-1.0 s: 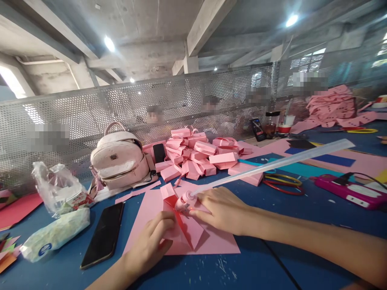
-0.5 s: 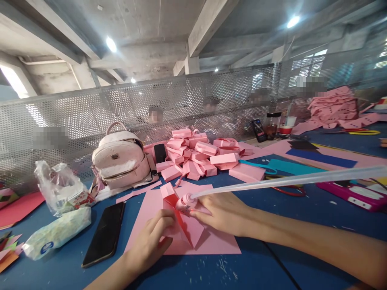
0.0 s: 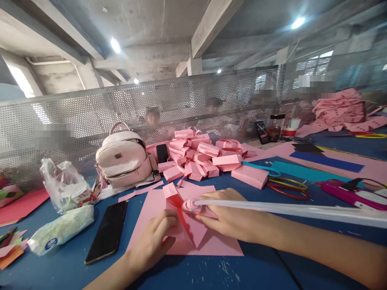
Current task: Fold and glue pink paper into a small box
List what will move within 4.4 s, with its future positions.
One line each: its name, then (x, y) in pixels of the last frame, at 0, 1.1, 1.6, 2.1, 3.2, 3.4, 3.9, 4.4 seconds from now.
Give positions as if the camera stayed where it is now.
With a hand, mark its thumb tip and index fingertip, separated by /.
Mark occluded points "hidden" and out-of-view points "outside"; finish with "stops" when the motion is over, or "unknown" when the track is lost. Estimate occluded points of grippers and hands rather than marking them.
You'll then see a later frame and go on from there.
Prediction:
pink hot glue gun: (193, 206) (218, 177) (220, 178) (221, 183) stops
left hand: (166, 231)/(178, 227) (169, 221)/(176, 226) (174, 229)/(179, 231) (179, 236)/(181, 236) (179, 242)/(187, 230) (179, 240)/(187, 228) (179, 235)/(187, 225) (182, 232)/(188, 231)
right hand: (196, 212)/(194, 211) (216, 183)/(221, 188) (218, 182)/(222, 190) (219, 189)/(224, 193) (191, 221)/(185, 224) (190, 222)/(180, 218) (190, 222)/(181, 219) (189, 227)/(179, 221)

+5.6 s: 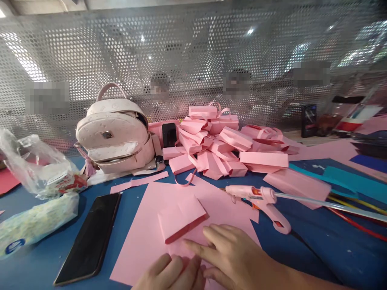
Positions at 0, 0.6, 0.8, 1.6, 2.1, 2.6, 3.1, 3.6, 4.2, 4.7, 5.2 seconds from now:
left hand: (197, 272)/(201, 268) (200, 277)/(204, 268) (200, 279)/(203, 268) (199, 278)/(202, 269) (198, 278)/(201, 271) (198, 277)/(202, 270) (200, 279)/(201, 271) (197, 275)/(201, 271) (199, 277)/(202, 272) (199, 278)/(203, 273) (202, 286)/(205, 273)
right hand: (202, 271)/(185, 244) (201, 258)/(189, 231) (200, 256)/(189, 240) (202, 269)/(185, 242) (202, 274)/(184, 243) (202, 267)/(187, 244) (207, 255)/(197, 257) (203, 254)/(210, 263) (207, 259)/(209, 269) (203, 248)/(205, 258) (202, 247)/(202, 260)

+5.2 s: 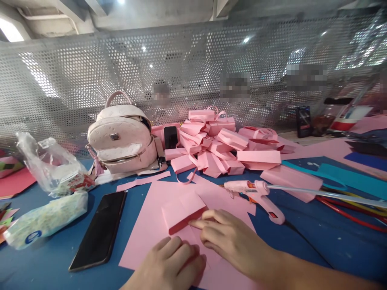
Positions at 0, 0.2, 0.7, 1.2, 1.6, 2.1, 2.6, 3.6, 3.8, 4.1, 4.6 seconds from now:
partly folded pink paper box: (186, 223) (187, 223) (187, 226) (196, 226) (200, 232) (198, 230) stops
left hand: (202, 263)/(205, 256) (202, 265)/(206, 256) outside/(201, 258) (188, 275)/(193, 257) (187, 284)/(195, 268) (200, 282)/(204, 275) (202, 283)/(203, 272) (202, 286)/(204, 274) (202, 287)/(203, 275) (186, 272)/(197, 260) (178, 267)/(193, 247)
right hand: (203, 236)/(203, 247) (203, 238)/(200, 246) (216, 254)/(222, 265) outside (214, 230)/(212, 223) (213, 230)/(217, 231) (215, 232)/(209, 234) (213, 243)/(205, 237) (212, 244)/(201, 232) (209, 248)/(197, 234) (209, 248)/(199, 233)

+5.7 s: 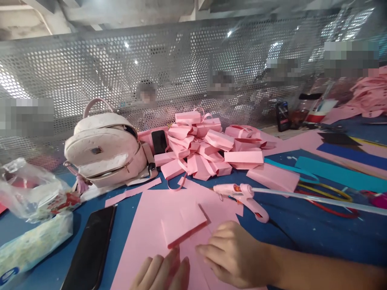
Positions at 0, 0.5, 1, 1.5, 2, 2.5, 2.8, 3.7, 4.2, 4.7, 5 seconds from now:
partly folded pink paper box: (188, 238) (187, 235) (187, 234) (187, 236) (187, 232) (184, 236) (187, 261) (181, 253) (181, 230) (178, 240) (175, 234)
right hand: (206, 254)/(199, 250) (203, 244)/(194, 237) (200, 248)/(191, 236) (201, 245)/(190, 233) (205, 228)/(190, 226) (201, 232)/(188, 213) (202, 258)/(184, 228) outside/(190, 239) (196, 246)/(198, 247) (198, 249)/(204, 249) (199, 245)/(204, 241)

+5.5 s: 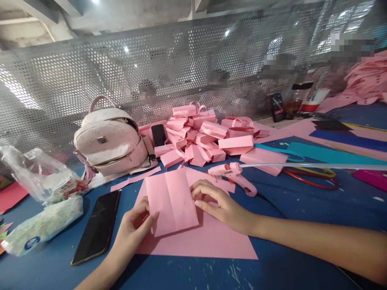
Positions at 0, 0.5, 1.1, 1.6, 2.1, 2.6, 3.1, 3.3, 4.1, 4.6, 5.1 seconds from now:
partly folded pink paper box: (172, 202) (177, 201) (180, 231) (186, 244) (191, 244) (193, 222) (188, 214) (188, 213) (189, 214) (189, 214) (177, 200)
left hand: (158, 209)/(155, 222) (151, 192)/(155, 177) (188, 220)/(201, 204) (195, 238)/(192, 248) (196, 229)/(195, 237) (199, 212)/(198, 220) (200, 204)/(197, 211) (201, 209)/(198, 212) (202, 209)/(196, 214) (202, 209)/(196, 213) (174, 173)/(175, 149)
right hand: (194, 200)/(195, 204) (192, 207)/(195, 211) (196, 232)/(192, 232) (197, 267)/(197, 259) (211, 252)/(197, 247) (203, 227)/(200, 225) (197, 219)/(198, 219) (194, 219)/(197, 220) (198, 218)/(199, 218) (197, 217)/(199, 218) (199, 203)/(199, 207)

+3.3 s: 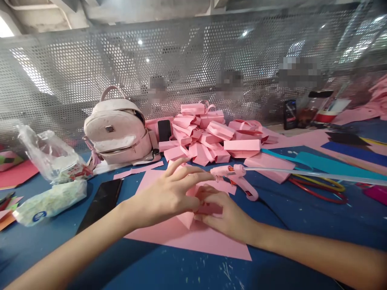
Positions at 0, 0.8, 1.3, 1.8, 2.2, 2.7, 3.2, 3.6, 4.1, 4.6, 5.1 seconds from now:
partly folded pink paper box: (188, 207) (188, 208) (188, 208) (178, 194) (181, 196) (192, 201) (194, 200) (183, 232) (175, 230) (176, 227) (176, 224)
left hand: (201, 205)/(198, 207) (202, 204)/(196, 209) (202, 204)/(196, 207) (178, 168)/(181, 144) (171, 178)/(175, 167) (171, 220)/(183, 201) (185, 213)/(184, 217) (173, 199)/(180, 181) (163, 197)/(168, 201) (165, 199)/(170, 200) (166, 199)/(171, 190)
right hand: (193, 214)/(196, 215) (197, 213)/(198, 213) (196, 212)/(198, 214) (199, 199)/(199, 203) (198, 193)/(199, 199) (204, 186)/(193, 185) (206, 188)/(198, 186) (202, 210)/(189, 220) (197, 227)/(186, 232) (199, 222)/(187, 227) (200, 220)/(188, 225)

